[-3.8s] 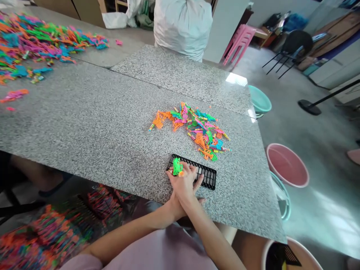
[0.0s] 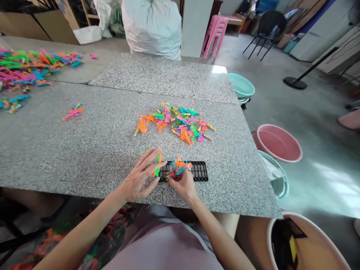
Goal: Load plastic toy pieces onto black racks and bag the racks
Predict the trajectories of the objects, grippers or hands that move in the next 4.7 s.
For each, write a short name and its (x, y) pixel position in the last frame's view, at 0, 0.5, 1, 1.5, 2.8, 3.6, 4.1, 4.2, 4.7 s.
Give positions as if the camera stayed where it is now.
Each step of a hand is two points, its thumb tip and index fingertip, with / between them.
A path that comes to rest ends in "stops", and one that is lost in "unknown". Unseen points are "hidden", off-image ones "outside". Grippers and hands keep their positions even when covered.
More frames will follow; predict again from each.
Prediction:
blue and orange toy gun: (179, 166) (163, 174) (160, 171) (160, 171) (160, 171) hidden hidden hidden hidden
green and pink toy gun: (196, 135) (196, 135) (196, 135) (189, 139) (180, 159) (162, 159) (162, 159) (162, 159) hidden
orange toy gun: (185, 136) (185, 136) (185, 136) (185, 136) (185, 136) (181, 130) (174, 169) (172, 174) (163, 170)
right hand: (165, 178)/(167, 175) (164, 183)/(163, 176) (210, 140)/(204, 137) (199, 142)/(194, 141) (168, 162)/(167, 160) (179, 144)/(180, 136) (166, 177)/(167, 176) (165, 178)/(166, 175) (191, 150)/(192, 142)

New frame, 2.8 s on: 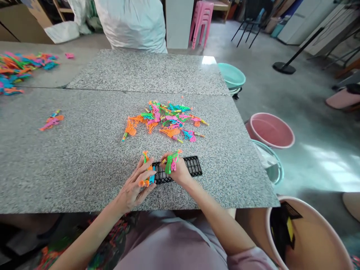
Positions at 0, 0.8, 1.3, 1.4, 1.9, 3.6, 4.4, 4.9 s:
green and pink toy gun: (172, 161) (153, 163) (153, 163) (153, 163) hidden hidden hidden hidden
orange toy gun: (170, 132) (171, 131) (166, 173) (165, 178) (155, 175) hidden hidden hidden
blue and pink toy gun: (190, 136) (190, 136) (190, 136) (190, 136) (188, 133) (156, 160) (156, 160) hidden
pink and orange toy gun: (196, 121) (196, 121) (196, 121) (196, 121) (196, 121) hidden (179, 166) (198, 174)
left hand: (150, 181)/(157, 175) (150, 182)/(157, 175) (151, 183)/(158, 175) (151, 183)/(158, 175) (152, 181)/(159, 173) (153, 182)/(158, 172) (158, 181)/(154, 160) (197, 168)/(191, 159)
right hand: (162, 165)/(160, 162) (171, 144)/(172, 135) (161, 181)/(162, 179) (160, 182)/(161, 179) (185, 149)/(185, 141) unknown

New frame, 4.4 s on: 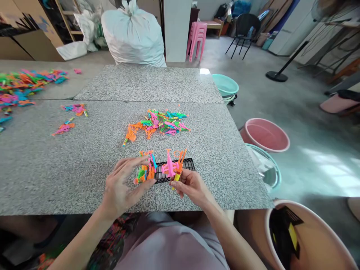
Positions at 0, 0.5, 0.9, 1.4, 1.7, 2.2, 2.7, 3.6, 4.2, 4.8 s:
pink and orange toy gun: (173, 167) (193, 174) (205, 178) (201, 182) (197, 189) (180, 173) (162, 174) (153, 177) hidden hidden
blue and pink toy gun: hidden hidden hidden hidden hidden hidden hidden hidden (168, 133) (201, 143)
left hand: (154, 179)/(150, 160) (188, 167)/(184, 159) (196, 172)/(190, 164) (199, 173)/(188, 167) (199, 175)/(194, 169) (153, 176)/(154, 159) (151, 182)/(158, 174) (155, 183)/(160, 172) (154, 181)/(159, 176) (153, 182)/(157, 177)
right hand: (169, 183)/(172, 183) (180, 189)/(183, 191) (197, 193)/(194, 198) (195, 196)/(196, 203) (192, 202)/(196, 207) (177, 190)/(179, 189) (159, 182)/(159, 181) (157, 187)/(154, 181) (177, 128)/(174, 127) (199, 145)/(204, 142)

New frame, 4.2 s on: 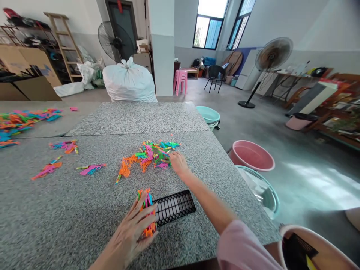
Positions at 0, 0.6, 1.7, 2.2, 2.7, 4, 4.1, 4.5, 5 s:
blue and pink toy gun: (163, 164) (197, 172) (152, 199) (152, 196) (152, 196) hidden hidden hidden hidden
green and pink toy gun: hidden (172, 171) (172, 171) (169, 170) hidden (167, 206) (164, 208) (156, 217) (155, 212)
left hand: (152, 226)/(158, 218) (151, 227)/(156, 219) (149, 228)/(154, 225) (150, 227)/(155, 222) (151, 228)/(155, 223) (152, 226)/(159, 204) (152, 226)/(159, 204) (152, 225)/(160, 206) (153, 222)/(158, 215)
right hand: (172, 159)/(169, 157) (194, 173)/(200, 170) (154, 198)/(149, 200) (166, 166)/(164, 170) unknown

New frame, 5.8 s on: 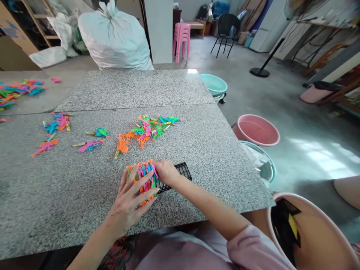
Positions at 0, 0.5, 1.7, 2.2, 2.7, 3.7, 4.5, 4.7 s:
teal and green toy gun: (170, 120) hidden (164, 183) (157, 187) (154, 187) (154, 187) hidden hidden
green and pink toy gun: hidden hidden (157, 133) (157, 133) (157, 133) (166, 168) (157, 169) (158, 167)
left hand: (149, 195)/(157, 191) (152, 195)/(157, 191) (154, 195)/(160, 189) (154, 193)/(159, 185) stops
right hand: (154, 172)/(149, 168) (170, 130)/(163, 125) (162, 193)/(163, 191) (160, 192)/(160, 189) (165, 178)/(161, 174) (157, 171)/(156, 165) (156, 171)/(155, 170) (156, 171)/(154, 169)

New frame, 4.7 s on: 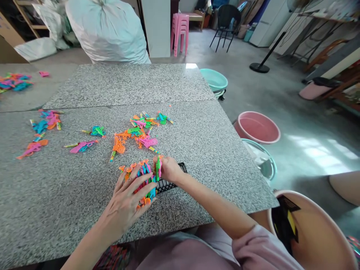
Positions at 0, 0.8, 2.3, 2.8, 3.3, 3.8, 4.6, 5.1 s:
black plastic rack: (162, 178) (164, 177) (163, 176) (162, 176) (159, 180) (155, 175) (153, 176) (153, 177)
pink toy gun: (148, 141) (148, 141) (161, 180) (157, 186) (148, 181) (148, 181) hidden hidden
green and blue toy gun: (163, 119) (163, 119) (163, 119) (163, 119) (161, 122) (157, 135) (147, 167) (147, 167)
pink and green toy gun: hidden hidden hidden hidden hidden (144, 123) (144, 123) (168, 138)
left hand: (148, 195)/(157, 186) (152, 195)/(160, 187) (151, 193)/(159, 176) (157, 190)/(161, 180) (153, 192)/(157, 182) (146, 189)/(153, 180) stops
right hand: (155, 172)/(154, 169) (149, 168)/(147, 170) (159, 187)/(158, 186) (159, 192)/(154, 188) (169, 127)/(169, 121) unknown

